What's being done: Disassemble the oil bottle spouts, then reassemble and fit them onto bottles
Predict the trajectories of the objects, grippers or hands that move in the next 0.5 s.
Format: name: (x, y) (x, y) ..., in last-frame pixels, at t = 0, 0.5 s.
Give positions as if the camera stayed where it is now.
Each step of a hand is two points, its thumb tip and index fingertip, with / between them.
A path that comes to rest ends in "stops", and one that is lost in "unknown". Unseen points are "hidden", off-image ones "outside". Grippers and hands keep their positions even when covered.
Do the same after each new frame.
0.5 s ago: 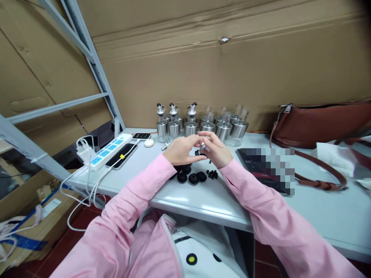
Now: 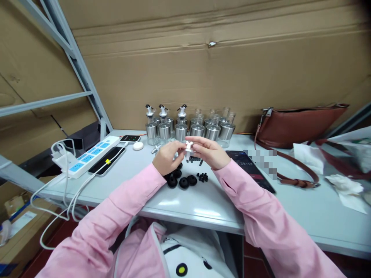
right hand: (191, 145)/(185, 140) (195, 153)/(195, 149)

